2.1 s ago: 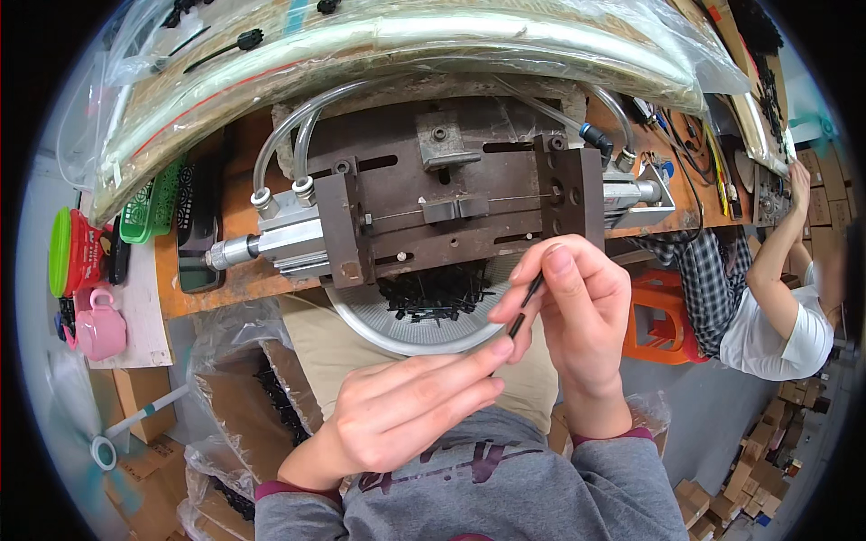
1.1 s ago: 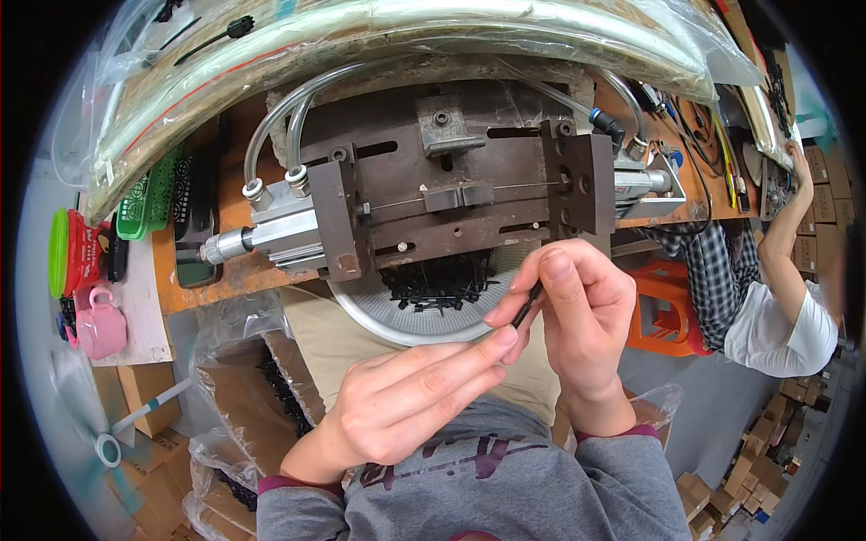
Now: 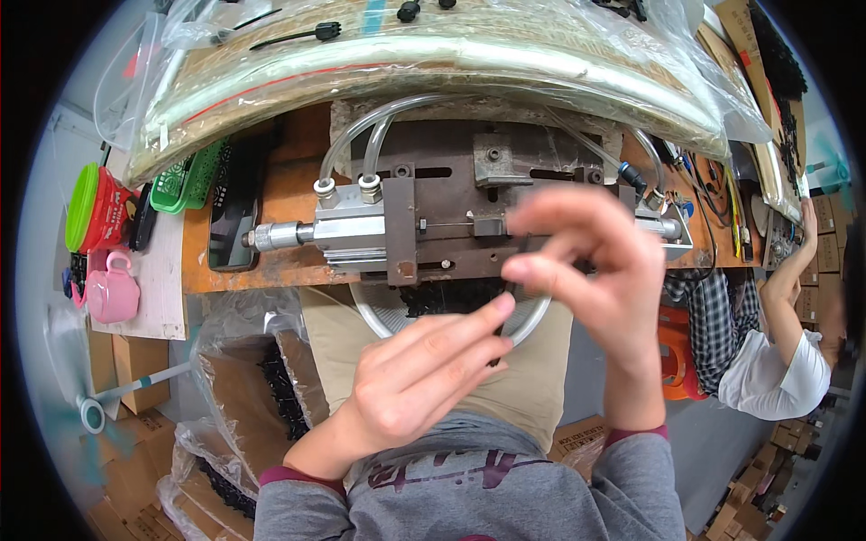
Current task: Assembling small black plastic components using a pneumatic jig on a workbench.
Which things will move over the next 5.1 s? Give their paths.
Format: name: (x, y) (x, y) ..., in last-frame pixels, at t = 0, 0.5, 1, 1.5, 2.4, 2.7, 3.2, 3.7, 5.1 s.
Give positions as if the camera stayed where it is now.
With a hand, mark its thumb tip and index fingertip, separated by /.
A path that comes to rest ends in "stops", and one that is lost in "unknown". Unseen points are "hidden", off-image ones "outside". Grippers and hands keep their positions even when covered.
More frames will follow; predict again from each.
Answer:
black plastic stem with cap: (499, 325) (507, 216) (513, 212) hidden hidden hidden hidden hidden hidden
black plastic stem with cap: hidden hidden hidden (495, 183) (470, 280) (470, 273) (494, 235) (476, 260) hidden
black plastic stem with cap: hidden hidden hidden (542, 161) (516, 261) (507, 239) hidden hidden hidden
left hand: (489, 370)/(499, 337) (502, 298)/(506, 274) (510, 296)/(510, 273) (478, 243)/(493, 180) (479, 371)/(461, 325) (474, 356)/(463, 311) (491, 333)/(485, 306) (486, 339)/(477, 323) (533, 327)/(525, 306)
right hand: (513, 251)/(526, 216) (427, 17)/outside (407, 17)/outside (501, 250)/(513, 195) (505, 311)/(516, 286) (504, 298)/(511, 277) (382, 11)/outside outside (619, 257)/(633, 225)

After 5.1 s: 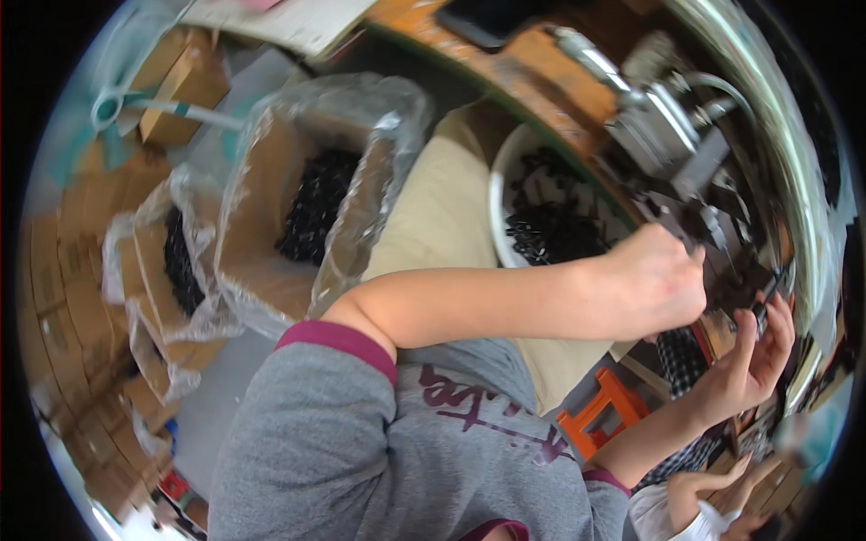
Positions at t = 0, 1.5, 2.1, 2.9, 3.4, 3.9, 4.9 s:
black plastic stem with cap: (769, 295) (704, 253) (705, 222) hidden hidden hidden hidden
left hand: (666, 312)/(668, 292) (527, 315)/(542, 300) (669, 269)/(688, 266) unknown
right hand: (745, 317)/(769, 306) (667, 278)/(690, 272) (665, 270)/(684, 264) unknown

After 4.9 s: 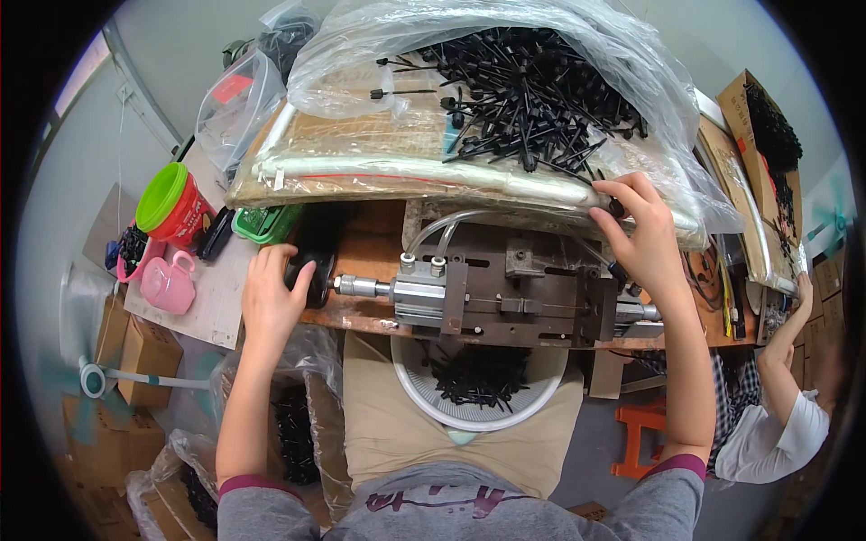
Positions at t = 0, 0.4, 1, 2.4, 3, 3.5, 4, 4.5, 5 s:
black plastic stem with cap: (610, 197) (629, 217) (573, 327) (525, 292) (520, 299) hidden hidden hidden hidden
black plastic stem with cap: hidden hidden hidden hidden (617, 221) (535, 315) (521, 311) hidden hidden
black plastic stem with cap: hidden hidden hidden hidden hidden hidden (505, 172) (525, 303) (526, 301)
bunch of black plastic stems: hidden hidden hidden hidden hidden hidden hidden (587, 157) (641, 142)
left hand: (308, 265)/(288, 255) (338, 251)/(306, 219) (328, 269)/(319, 254) (521, 366)/(524, 341) (515, 366)/(515, 344) (478, 150)/(469, 146) (496, 174)/(501, 158) (517, 367)/(521, 349) (531, 365)/(532, 336)
right hand: (598, 209)/(601, 188) (619, 236)/(625, 215) (556, 369)/(574, 349) (574, 171)/(580, 157) (592, 236)/(596, 196) (528, 365)/(537, 349) (532, 335)/(539, 309) (596, 156)/(580, 145) (656, 133)/(645, 125)

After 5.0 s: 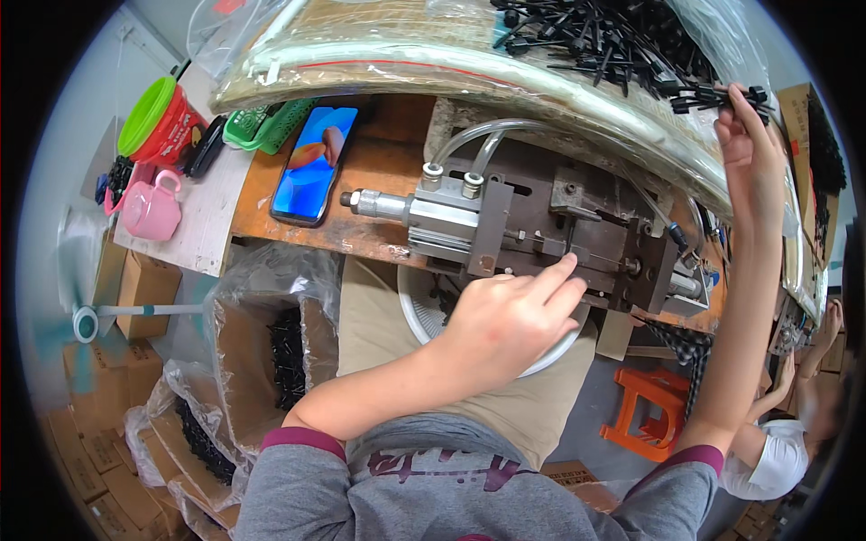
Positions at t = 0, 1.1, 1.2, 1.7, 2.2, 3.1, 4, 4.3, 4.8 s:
bunch of black plastic stems: (720, 99) (655, 286) (656, 291) (653, 311) (674, 294) (665, 296) (676, 307) (679, 301) (562, 268)
black plastic stem with cap: hidden hidden hidden (601, 321) (562, 256) hidden hidden hidden hidden
black plastic stem with cap: hidden hidden hidden hidden hidden hidden (574, 269) (563, 246) hidden
left hand: (563, 326)/(569, 291) (540, 332)/(551, 304) (540, 327)/(548, 304) (565, 341)/(581, 304) (540, 326)/(550, 302) (535, 325)/(549, 308) (547, 348)/(566, 318) (539, 316)/(554, 292) (611, 87)/(613, 65)
right hand: (739, 95)/(726, 82) (694, 271)/(679, 253) (693, 278)/(681, 259) (679, 294)/(663, 287) (674, 293)/(680, 275) (646, 297)/(665, 283) (666, 301)/(656, 263) (696, 319)/(685, 258) (555, 327)/(562, 307)

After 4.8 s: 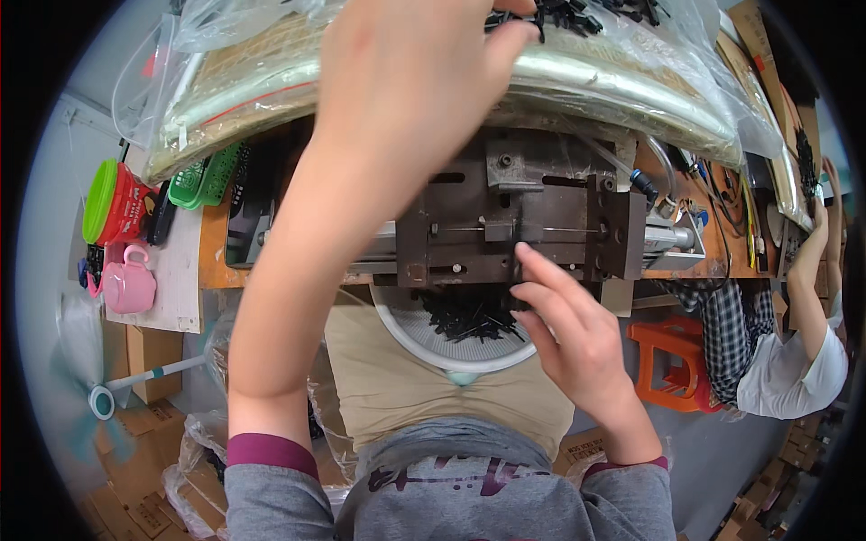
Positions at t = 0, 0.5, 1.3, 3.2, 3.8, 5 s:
bunch of black plastic stems: (518, 250) (513, 228) hidden hidden hidden hidden
bunch of black plastic stems: hidden hidden (475, 16) (629, 269) (639, 264) (571, 308)
black plastic stem with cap: hidden hidden hidden hidden (527, 274) (460, 334)
left hand: (510, 37)/(506, 12) outside (509, 313)/(512, 292) (512, 308)/(512, 282) (516, 348)/(524, 315) (528, 369)/(525, 291)
right hand: (525, 314)/(525, 293) (518, 304)/(524, 280) (504, 18)/(497, 14) (658, 230)/(642, 226) (642, 249)/(637, 225) (558, 312)/(570, 292)

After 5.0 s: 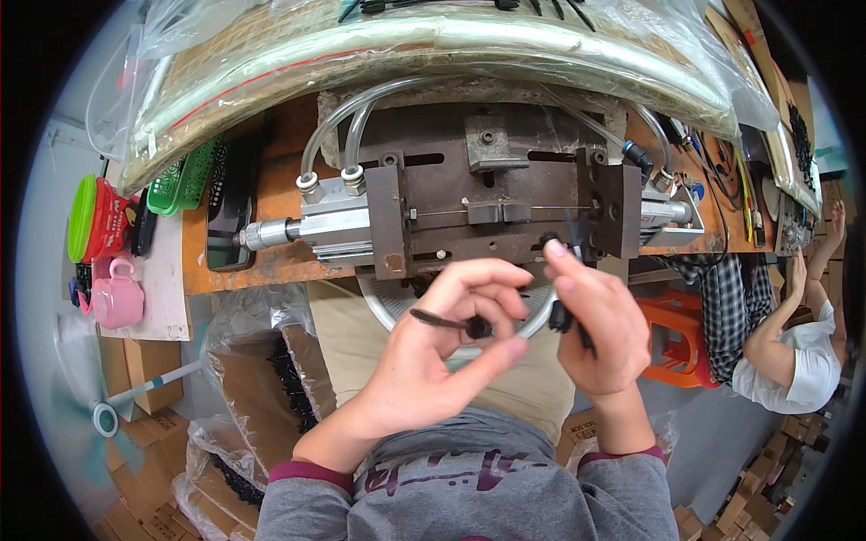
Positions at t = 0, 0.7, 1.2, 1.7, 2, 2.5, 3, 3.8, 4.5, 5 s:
bunch of black plastic stems: (568, 291) (625, 272) (613, 287) (607, 286) (650, 278) (606, 277) (502, 229) hidden hidden hidden
black plastic stem with cap: (451, 323) (503, 362) (513, 365) (494, 435) (514, 357) (529, 339) (421, 318) (457, 350) (397, 299) hidden
black plastic stem with cap: hidden hidden hidden (560, 289) (506, 222) (503, 210) hidden hidden hidden hidden
left hand: (524, 358)/(518, 274) (488, 303)/(499, 273) (504, 314)/(524, 282) (508, 357)/(535, 329) (486, 305)/(496, 279) (491, 293)/(500, 267) (462, 339)/(480, 304) (447, 345)/(484, 355) (389, 344)/(421, 371) (82, 257)/(107, 243)
right hand: (554, 295)/(566, 274) (606, 270)/(632, 246) (598, 284)/(603, 266) (568, 276)/(563, 260) (700, 285)/(619, 240) (584, 327)/(614, 288) (520, 291)/(517, 271) (474, 294)/(460, 286) (398, 252)/(396, 265) (636, 252)/(570, 222)

